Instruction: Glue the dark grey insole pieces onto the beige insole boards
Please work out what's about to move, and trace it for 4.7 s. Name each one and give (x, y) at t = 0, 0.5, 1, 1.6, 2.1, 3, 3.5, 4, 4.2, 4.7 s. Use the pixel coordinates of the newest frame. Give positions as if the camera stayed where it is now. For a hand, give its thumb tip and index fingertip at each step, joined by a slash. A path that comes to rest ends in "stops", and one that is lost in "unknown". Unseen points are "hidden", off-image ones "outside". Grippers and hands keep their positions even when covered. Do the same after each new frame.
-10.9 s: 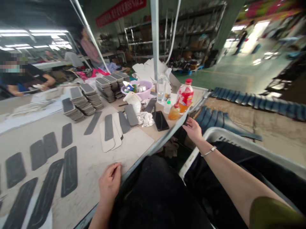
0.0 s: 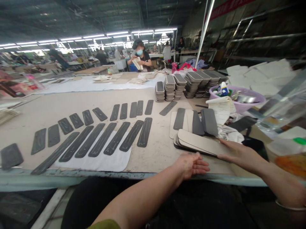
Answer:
stack of beige insole boards: (202, 144) (210, 147) stops
dark grey insole piece: (117, 138) (117, 138) (117, 138) (115, 137) (108, 130) (162, 162) stops
left hand: (200, 153)/(203, 159) (143, 188)/(147, 182) (102, 160)/(106, 158) (107, 155)/(107, 157) (80, 141)/(82, 141) (137, 157)/(133, 160) (138, 158)/(135, 162) (139, 159)/(135, 162) (139, 160)/(135, 163) (135, 162)/(136, 160)

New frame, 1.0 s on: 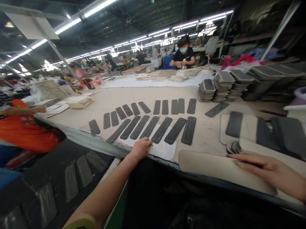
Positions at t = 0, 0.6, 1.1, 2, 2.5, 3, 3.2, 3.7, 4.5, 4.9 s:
dark grey insole piece: (162, 130) (160, 128) (169, 121) (213, 164) stops
left hand: (152, 145)/(154, 144) (155, 142)/(154, 143) (154, 125)/(154, 125) (188, 151)/(181, 153) (183, 153)/(179, 156) (183, 153)/(179, 156) (183, 154)/(179, 156) (182, 155)/(182, 154) (184, 159)/(186, 161) (182, 159)/(186, 161)

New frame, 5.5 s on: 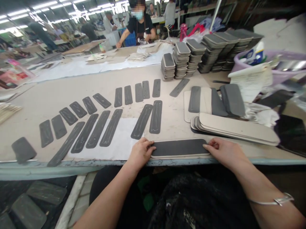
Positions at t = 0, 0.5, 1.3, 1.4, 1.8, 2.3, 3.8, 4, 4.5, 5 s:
beige insole board: (180, 153) (180, 153) (180, 153) (180, 153) (180, 153) (180, 153) (221, 87) (218, 99) (217, 101) (217, 101)
dark grey insole piece: (179, 148) (179, 147) (178, 150) (178, 150) (178, 150) (178, 150) (220, 85) (217, 97) (217, 100) (217, 100)
beige insole board: hidden hidden hidden hidden hidden hidden (252, 126) (252, 126) (258, 126) (223, 148)
left hand: (155, 147)/(155, 143) (155, 146)/(155, 146) (154, 147)/(155, 144) (154, 147)/(155, 144) (152, 147)/(153, 140) (174, 168)/(169, 142) (222, 83)/(217, 86) (223, 90)/(220, 94) (217, 133)/(218, 120) (190, 157)/(190, 138)
right hand: (205, 145)/(210, 149) (205, 145)/(209, 149) (171, 167)/(167, 147) (181, 160)/(179, 141) (187, 155)/(189, 138) (187, 154)/(190, 137) (231, 175)/(227, 171) (229, 171)/(223, 165) (240, 169)/(231, 162) (223, 162)/(217, 152)

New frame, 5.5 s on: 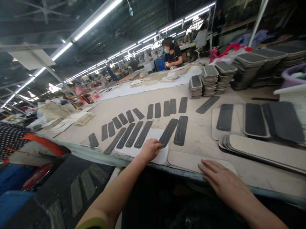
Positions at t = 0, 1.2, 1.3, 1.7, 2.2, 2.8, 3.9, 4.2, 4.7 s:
dark grey insole piece: (168, 132) (165, 142) (171, 148) (192, 153) (197, 162) (201, 165) (200, 165) (201, 165) (198, 163)
left hand: (163, 149)/(164, 148) (152, 138)/(152, 139) (154, 142)/(154, 143) (165, 146)/(163, 148) (169, 153)/(168, 156) (172, 155)/(169, 158) (172, 156)/(169, 155) stops
right hand: (206, 176)/(199, 166) (216, 155)/(212, 150) (216, 155)/(210, 152) (231, 162)/(232, 171) (232, 167)/(237, 178) (229, 169)/(237, 176) (229, 169)/(237, 178) (229, 169)/(237, 177) (229, 168)/(240, 179)

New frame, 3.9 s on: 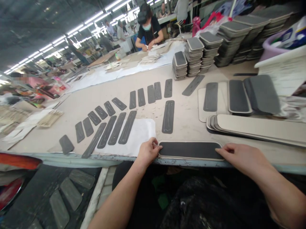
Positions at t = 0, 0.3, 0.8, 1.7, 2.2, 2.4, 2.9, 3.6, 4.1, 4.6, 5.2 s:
beige insole board: (190, 155) (190, 155) (190, 155) (190, 155) (190, 155) (190, 155) (190, 155) (190, 155) (190, 155) (190, 155) (200, 160)
left hand: (161, 146)/(158, 146) (161, 146)/(158, 146) (161, 145)/(158, 146) (161, 146)/(157, 146) (160, 145)/(157, 144) (156, 142)/(155, 141) (168, 147)/(171, 145) (165, 148)/(170, 149) (164, 148)/(169, 142) (166, 150)/(168, 141) (169, 157)/(163, 151)
right hand: (217, 150)/(224, 156) (216, 149)/(223, 155) (217, 149)/(227, 158) (183, 166)/(181, 145) (203, 161)/(202, 141) (201, 162)/(202, 141) (217, 144)/(215, 136) (218, 142)/(214, 141) (195, 159)/(197, 140) (209, 148)/(209, 134) (222, 145)/(217, 142)

